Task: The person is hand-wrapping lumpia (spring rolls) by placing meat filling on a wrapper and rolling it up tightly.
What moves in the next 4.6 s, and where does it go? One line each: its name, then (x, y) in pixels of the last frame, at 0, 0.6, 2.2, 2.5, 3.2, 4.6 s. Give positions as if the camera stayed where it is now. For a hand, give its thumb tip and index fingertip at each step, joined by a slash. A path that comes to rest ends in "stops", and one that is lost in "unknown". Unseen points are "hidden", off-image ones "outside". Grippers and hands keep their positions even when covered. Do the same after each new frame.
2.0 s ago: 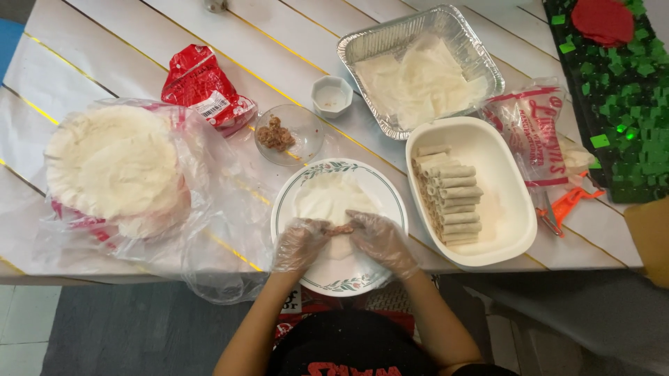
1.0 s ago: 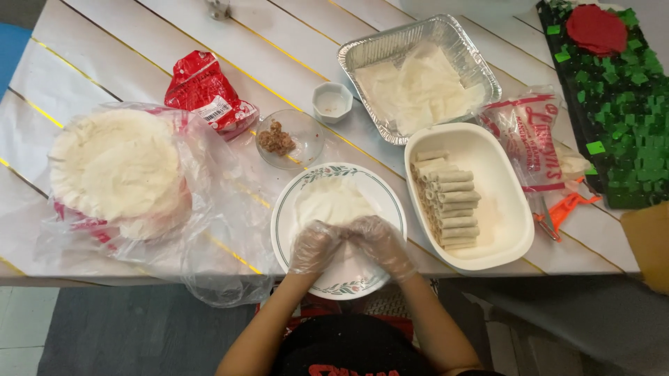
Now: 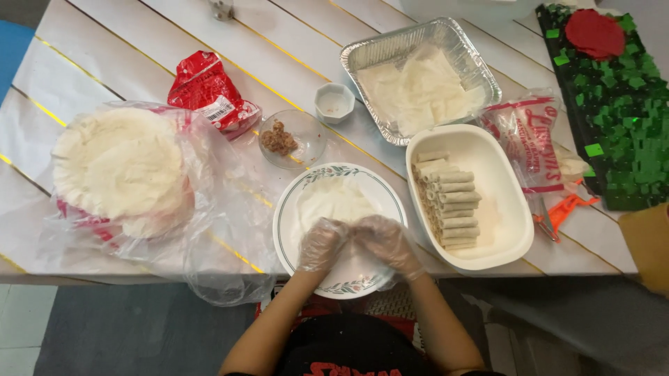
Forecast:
small log of meat filling: (350, 231) (340, 232) (342, 231) (348, 229) (340, 232) (336, 232)
left hand: (348, 233)/(339, 229) (334, 239)/(332, 229) (337, 237)/(333, 233) (332, 224)/(323, 222) (319, 232)/(318, 225) (329, 230)/(331, 224)
right hand: (360, 234)/(360, 233) (346, 239)/(350, 230) (335, 237)/(332, 236) (355, 234)/(351, 230) (351, 234)/(351, 225) (337, 239)/(332, 236)

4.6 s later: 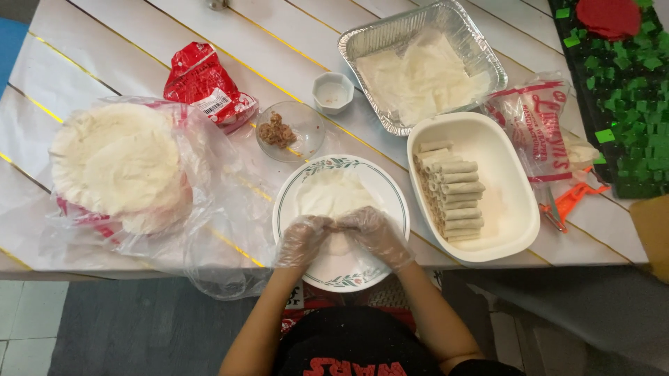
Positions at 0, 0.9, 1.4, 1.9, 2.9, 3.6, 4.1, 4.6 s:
small log of meat filling: (336, 227) (331, 224) (335, 223) (345, 223) (337, 229) (344, 225) (345, 219) (352, 222)
left hand: (329, 224)/(331, 218) (335, 229)/(329, 221) (334, 228)/(331, 223) (341, 233)/(339, 222) (400, 289)/(392, 268) (338, 227)/(333, 223) (349, 218)/(335, 223) (359, 225)/(350, 221)
right hand: (337, 233)/(331, 230) (331, 235)/(328, 230) (331, 235)/(330, 228) (342, 231)/(342, 231) (359, 227)/(357, 198) (359, 225)/(355, 220) (346, 234)/(354, 231) (364, 228)/(364, 228)

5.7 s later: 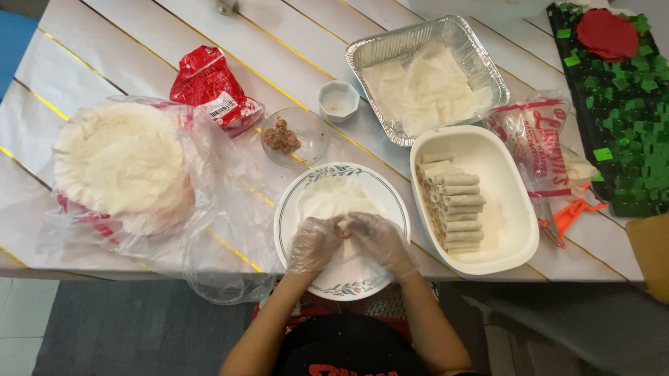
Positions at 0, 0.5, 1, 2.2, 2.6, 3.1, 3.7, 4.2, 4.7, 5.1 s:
left hand: (353, 239)/(349, 221) (345, 236)/(345, 235) (350, 232)/(339, 232) (337, 239)/(327, 232) (297, 220)/(293, 206) (293, 224)/(291, 214) (313, 238)/(321, 230) (312, 239)/(323, 224) (313, 213)/(322, 202) (316, 195)/(319, 195)
right hand: (346, 234)/(343, 223) (361, 229)/(355, 229) (358, 234)/(353, 233) (349, 240)/(342, 237) (340, 244)/(336, 238) (312, 254)/(305, 250) (342, 235)/(347, 232) (337, 227)/(341, 218) (333, 230)/(338, 216) (334, 229)/(343, 219)

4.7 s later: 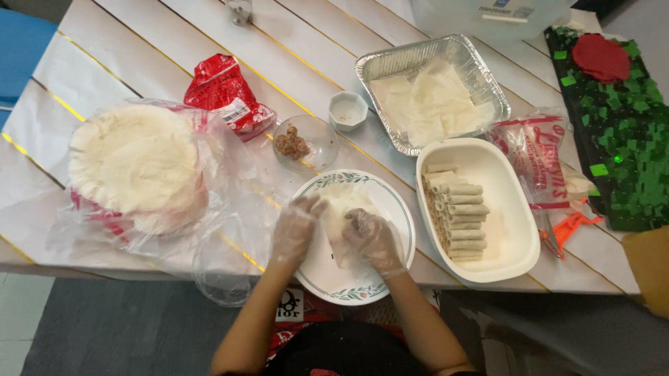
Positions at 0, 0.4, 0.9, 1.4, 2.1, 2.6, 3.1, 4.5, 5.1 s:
thin white lumpia wrapper: (341, 225) (345, 222) (346, 222) (347, 223) (346, 224) (364, 228) (354, 227) (349, 227) (345, 225)
left hand: (320, 216)/(329, 205) (324, 199)/(326, 198) (332, 195)/(335, 193) (324, 212)/(328, 205) (320, 227)/(335, 203) (360, 192)/(364, 196) (348, 192)/(348, 185) (331, 210)/(325, 179) (330, 210)/(335, 205)
right hand: (341, 233)/(346, 219) (343, 231)/(352, 221) (348, 233)/(348, 216) (349, 235)/(349, 220) (364, 234)/(355, 224) (400, 235)/(396, 220) (369, 234)/(369, 217) (362, 245)/(349, 238) (351, 242)/(343, 227)

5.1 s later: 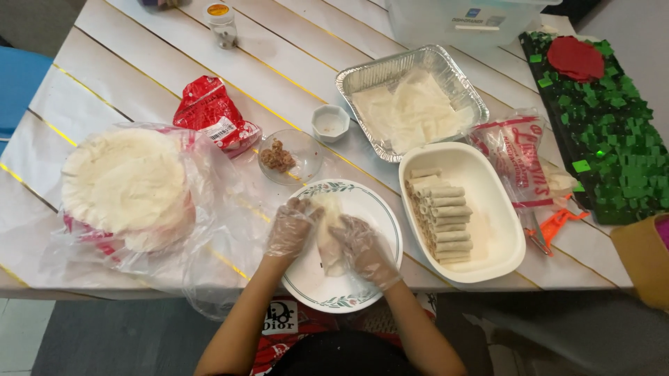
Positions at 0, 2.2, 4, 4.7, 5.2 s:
left hand: (315, 221)/(320, 216) (311, 233)/(320, 220) (307, 230)/(323, 208) (301, 249)/(319, 234) (297, 221)/(316, 203)
right hand: (338, 252)/(330, 237) (345, 169)/(339, 156) (351, 216)/(341, 205) (355, 237)/(337, 227) (368, 187)/(346, 184)

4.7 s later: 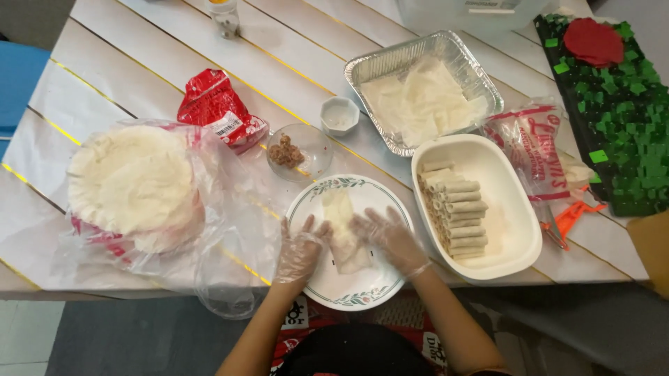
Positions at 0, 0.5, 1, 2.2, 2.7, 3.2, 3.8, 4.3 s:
left hand: (313, 248)/(331, 232) (308, 219)/(327, 201) (317, 239)/(337, 221) (318, 248)/(333, 238) (316, 226)/(333, 211) (311, 220)/(329, 203) (321, 242)/(337, 227) (315, 229)/(333, 211)
right hand: (368, 235)/(349, 225) (379, 183)/(357, 180) (365, 216)/(355, 202) (371, 235)/(354, 235) (373, 213)/(351, 203) (361, 217)/(343, 204) (378, 203)/(359, 190) (382, 203)/(361, 195)

